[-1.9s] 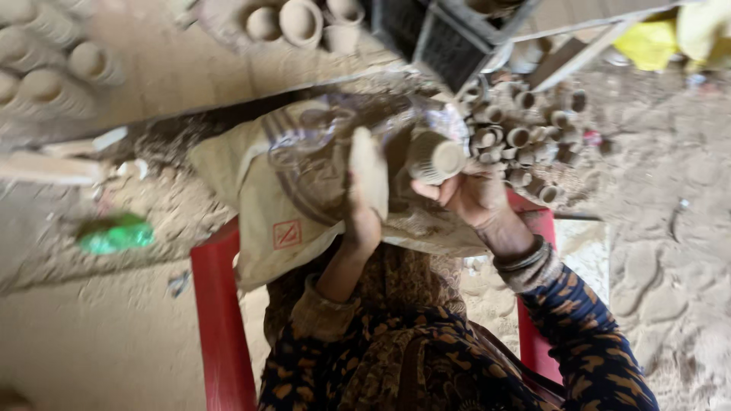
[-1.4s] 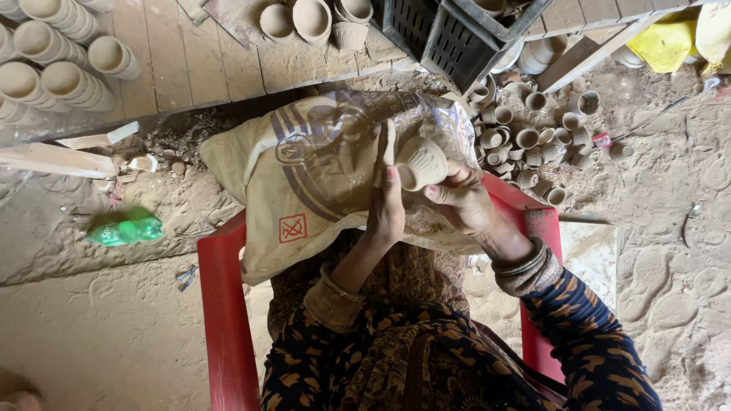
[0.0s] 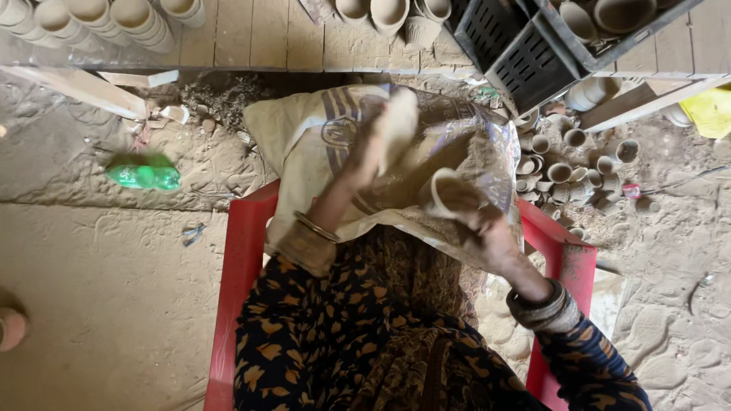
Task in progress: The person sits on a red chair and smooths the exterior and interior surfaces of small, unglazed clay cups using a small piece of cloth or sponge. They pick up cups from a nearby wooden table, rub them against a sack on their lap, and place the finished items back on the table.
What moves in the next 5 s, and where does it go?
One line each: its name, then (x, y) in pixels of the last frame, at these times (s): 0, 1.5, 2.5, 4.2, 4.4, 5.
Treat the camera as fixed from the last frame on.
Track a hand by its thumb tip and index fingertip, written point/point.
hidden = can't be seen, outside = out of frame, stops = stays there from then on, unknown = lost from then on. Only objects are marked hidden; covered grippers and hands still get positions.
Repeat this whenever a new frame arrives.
small ribbed clay cup: (449, 194) (168, 28) (169, 4) stops
small worn beige sandpaper piece: (396, 123) hidden hidden (305, 131) stops
left hand: (379, 114)/(407, 118) (313, 164)/(306, 135) (309, 146)/(312, 128) (302, 140)/(309, 123) (301, 141)/(308, 122) (303, 137)/(310, 116)
right hand: (451, 215)/(436, 213) (202, 40)/(190, 36) (329, 129)/(312, 94) (517, 267)/(581, 246) (566, 214)/(642, 144) (422, 73)/(447, 33)

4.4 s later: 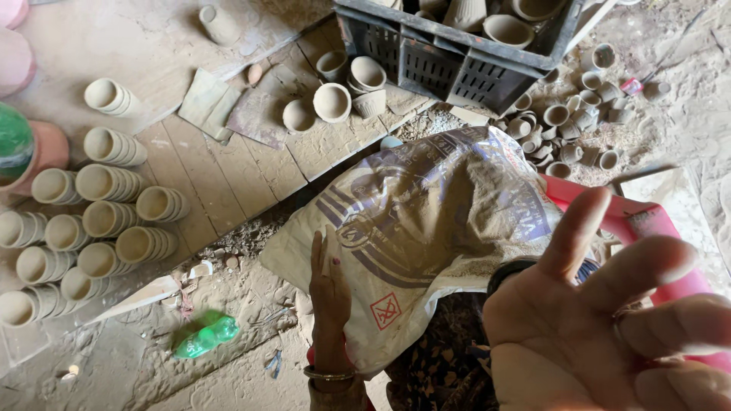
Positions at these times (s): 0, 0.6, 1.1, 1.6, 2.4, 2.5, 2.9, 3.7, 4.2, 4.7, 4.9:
small ribbed clay cup: (299, 115) (299, 115) (299, 115) (309, 142) (383, 169) (373, 192) (362, 233) (392, 210) (402, 206) (422, 197) (430, 179)
small worn beige sandpaper piece: (328, 251) (334, 250) (339, 243) (345, 247) (345, 250) (352, 253) (355, 260) (358, 246) (355, 246) (345, 248) (346, 246)
left hand: (334, 257)/(328, 233) (334, 254)/(329, 229) (341, 252)/(332, 227) (347, 255)/(338, 230) (340, 254)/(334, 230) (333, 253)/(333, 229) (336, 260)/(338, 231) (353, 264)/(345, 243) (335, 260)/(344, 234) (332, 262)/(335, 237) (343, 259)/(335, 238)
right hand: outside (426, 163)/(428, 111) (332, 183)/(324, 154) (333, 141)/(327, 137) (411, 160)/(397, 163) (403, 183)/(401, 186) (383, 253)/(393, 238) (408, 233)/(392, 207) (423, 222)/(418, 213) (445, 214)/(427, 202) (459, 197)/(439, 192)

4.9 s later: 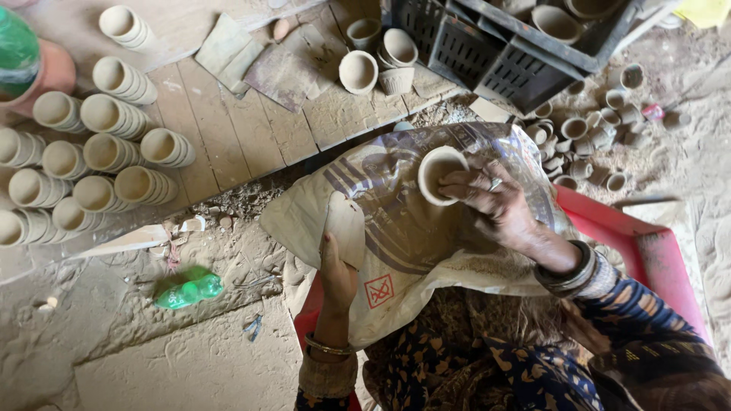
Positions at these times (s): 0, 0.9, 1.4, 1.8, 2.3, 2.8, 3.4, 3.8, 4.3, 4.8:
small ribbed clay cup: (443, 176) (468, 137) (469, 142) (479, 147) (488, 164) (481, 175) (489, 184) (488, 194) (486, 185) (490, 178)
small worn beige sandpaper piece: (346, 228) (295, 163) (269, 130) stops
purplish sandpaper sheet: (283, 74) (283, 74) (237, 26) (224, 92) (456, 179) (473, 203) (487, 207) (454, 186) (479, 224) (488, 211)
left hand: (341, 241)/(336, 219) (300, 84)/(291, 64) (266, 65)/(266, 66) (218, 134)/(212, 117) (431, 201)/(433, 175) (479, 209)/(461, 169) (477, 201)/(457, 157) (461, 196)/(473, 192) (486, 227)/(453, 184) (488, 196)/(458, 152)
right hand: (469, 199)/(450, 191) (486, 156)/(477, 150) (486, 161)/(478, 157) (497, 152)/(491, 145) (508, 175)/(495, 155) (491, 195)/(484, 183) (490, 231)/(482, 222) (492, 224)/(487, 229) (500, 202)/(491, 191) (502, 211)/(496, 210)

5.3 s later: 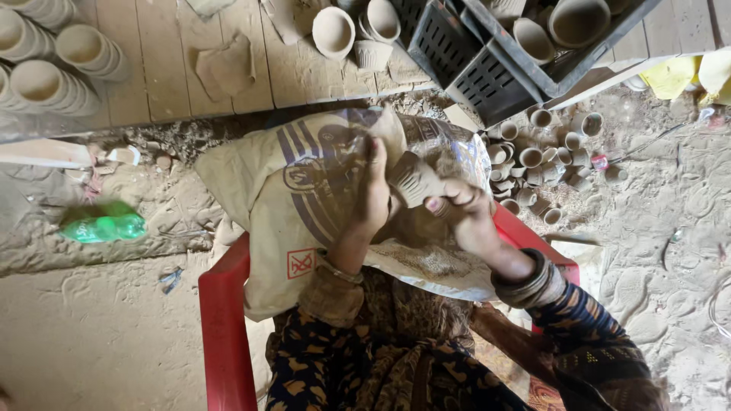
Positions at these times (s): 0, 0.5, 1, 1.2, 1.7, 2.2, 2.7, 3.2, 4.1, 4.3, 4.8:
small ribbed clay cup: (413, 179) (437, 170) (454, 173) (451, 170) (442, 164) (424, 157) (420, 159) (416, 165) (439, 154) (436, 166) (429, 161)
purplish sandpaper sheet: (386, 143) (380, 165) (430, 147) (449, 161) (384, 170) (383, 169) (396, 159) (395, 176) (396, 199) (424, 172) (396, 197)
left hand: (375, 152)/(376, 132) (386, 184)/(374, 146) (451, 150)/(419, 101) (445, 146)/(418, 97) (368, 160)/(351, 114) (373, 170)/(370, 117) (412, 176)/(397, 131) (399, 176)/(384, 145) (444, 195)/(431, 155) (438, 188)/(424, 149) (431, 186)/(414, 153)
right hand: (434, 194)/(424, 184) (470, 150)/(453, 143) (458, 157)/(447, 174) (447, 163)/(442, 169) (473, 134)/(446, 133) (436, 184)/(432, 168) (437, 185)/(432, 178) (433, 194)/(420, 188) (453, 169)/(446, 173) (444, 173)/(441, 178) (444, 171)/(440, 176)

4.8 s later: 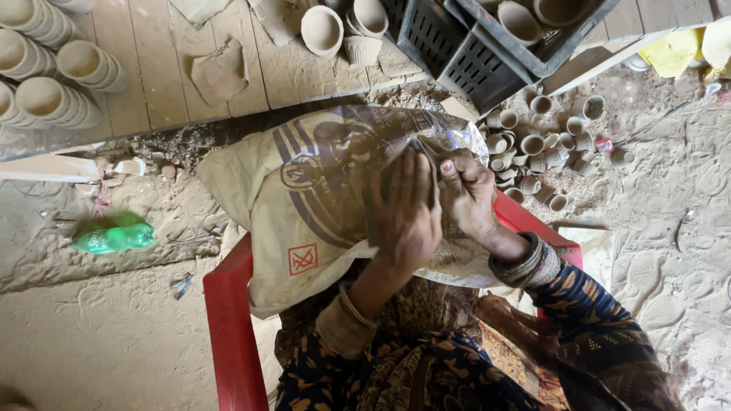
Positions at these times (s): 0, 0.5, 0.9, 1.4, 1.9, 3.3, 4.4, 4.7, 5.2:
small ribbed clay cup: (426, 152) (424, 155) (435, 171) (448, 156) (456, 160) (441, 136) (428, 155) stops
purplish sandpaper sheet: (394, 188) (398, 155) (353, 162) (380, 176) (406, 206) (391, 179) (382, 179) (387, 179) (408, 176)
left hand: (428, 176)/(410, 144) (406, 162)/(407, 159) (353, 169)/(358, 159) (394, 197)/(382, 157) (461, 206)/(446, 164) (382, 184)/(389, 164) (375, 186)/(392, 170) (403, 199)/(389, 162) (414, 172)/(376, 122)
right hand: (442, 162)/(438, 166) (434, 170)/(430, 176) (470, 142)/(457, 154) (485, 127)/(452, 132) (483, 129)/(467, 156) (482, 115)/(438, 112) (447, 172)/(440, 152) (439, 181)/(437, 163) (417, 190)/(410, 182)

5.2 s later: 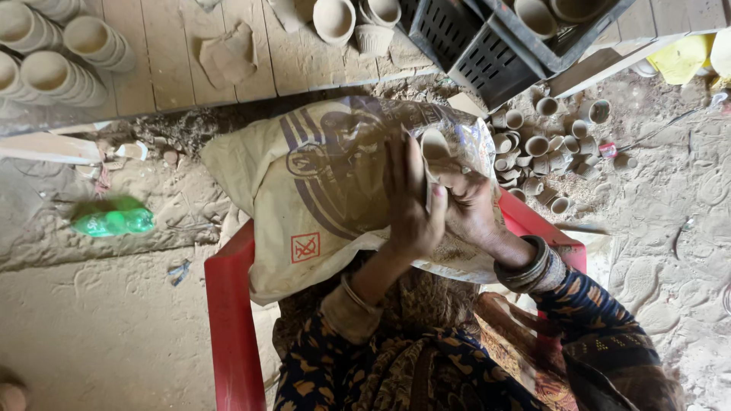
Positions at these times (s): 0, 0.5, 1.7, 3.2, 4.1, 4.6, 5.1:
small ribbed clay cup: (436, 152) (420, 179) (430, 153) (406, 193) (452, 164) (466, 178) (483, 181)
purplish sandpaper sheet: (423, 171) (369, 134) (419, 173) (393, 146) (376, 167) (374, 170) (347, 167)
left hand: (429, 167)/(394, 116) (384, 151)/(373, 119) (428, 171)/(388, 130) (382, 160)/(381, 127) (366, 169)/(362, 147) (364, 172)/(362, 147) (328, 167)/(323, 142)
right hand: (427, 188)/(422, 180) (435, 197)/(428, 184) (436, 181)/(429, 173) (433, 201)/(422, 193) (478, 147)/(444, 146) (498, 153)/(448, 147) (494, 139)/(460, 162)

